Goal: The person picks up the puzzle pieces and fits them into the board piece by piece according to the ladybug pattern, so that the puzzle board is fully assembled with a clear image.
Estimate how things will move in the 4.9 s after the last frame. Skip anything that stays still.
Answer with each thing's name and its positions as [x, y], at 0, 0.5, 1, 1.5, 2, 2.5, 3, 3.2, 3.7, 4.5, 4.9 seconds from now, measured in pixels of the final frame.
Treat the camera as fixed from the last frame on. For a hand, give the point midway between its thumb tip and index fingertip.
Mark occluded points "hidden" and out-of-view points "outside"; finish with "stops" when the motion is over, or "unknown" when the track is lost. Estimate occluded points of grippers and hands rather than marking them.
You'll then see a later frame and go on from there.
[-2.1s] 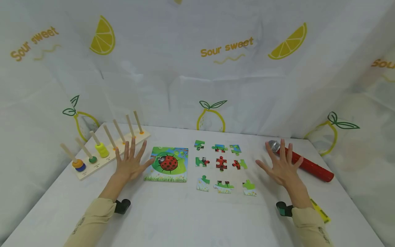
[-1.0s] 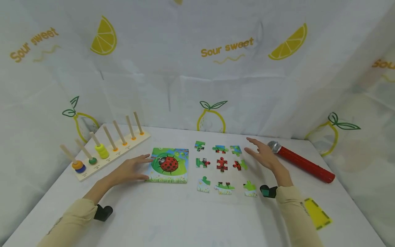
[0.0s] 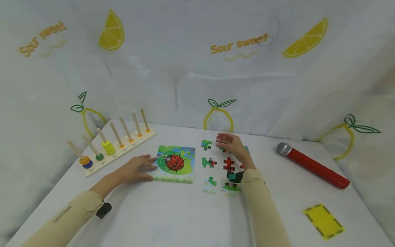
green corner puzzle piece: [206, 145] [206, 145] [204, 145] [204, 145] [204, 146] [205, 145] [205, 146] [205, 146] [204, 145] [196, 147] [189, 150]
right hand: [223, 140] [215, 141] [213, 143] [212, 143] [212, 144] [213, 145] [213, 145] [212, 146] [212, 146] [205, 148] [198, 150]

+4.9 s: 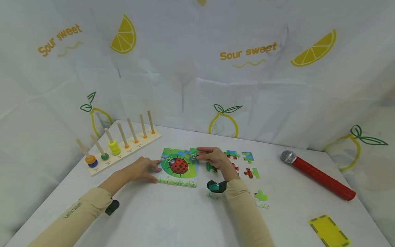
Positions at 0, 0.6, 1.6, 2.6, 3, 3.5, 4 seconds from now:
green corner puzzle piece: [194, 153] [183, 155] [169, 153] stops
right hand: [203, 153] [191, 156] [179, 157] stops

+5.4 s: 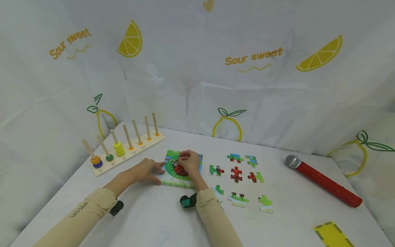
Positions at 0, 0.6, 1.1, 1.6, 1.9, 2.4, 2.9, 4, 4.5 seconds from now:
blue, green and red edge puzzle piece: [235, 158] [235, 158] [235, 158] [235, 158] [235, 157] [229, 158] [229, 157] [227, 156] [227, 155]
right hand: [182, 159] [203, 151] [237, 154] [247, 154] [244, 157] [238, 157] stops

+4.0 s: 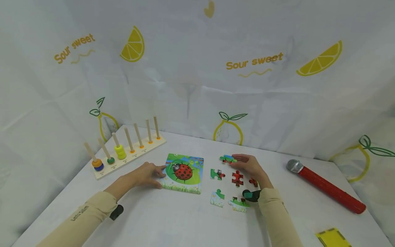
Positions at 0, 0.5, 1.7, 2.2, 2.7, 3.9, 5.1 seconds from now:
blue, green and red edge puzzle piece: [228, 159] [227, 158] [205, 162] [191, 161] [185, 160] stops
right hand: [237, 160] [237, 159] [215, 163] [200, 162] [193, 162] stops

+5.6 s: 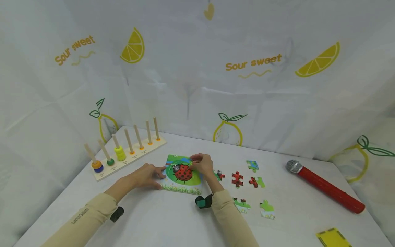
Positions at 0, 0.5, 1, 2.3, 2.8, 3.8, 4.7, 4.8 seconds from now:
blue and green corner puzzle piece: [252, 165] [252, 165] hidden [253, 166] [255, 166] [252, 165] [232, 163] [228, 163]
right hand: [195, 163] [204, 158] [239, 157] [261, 167] [264, 167] [262, 167] [242, 164] [238, 164]

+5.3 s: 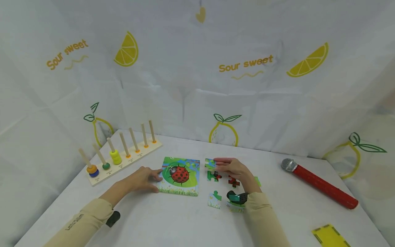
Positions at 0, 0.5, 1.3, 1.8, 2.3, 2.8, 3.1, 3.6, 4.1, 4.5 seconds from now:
blue and green corner puzzle piece: [210, 163] [195, 165] stops
right hand: [221, 165] [205, 165] [200, 166] [199, 167] [199, 168] [200, 166] [200, 166] [209, 162] [226, 168] [222, 174]

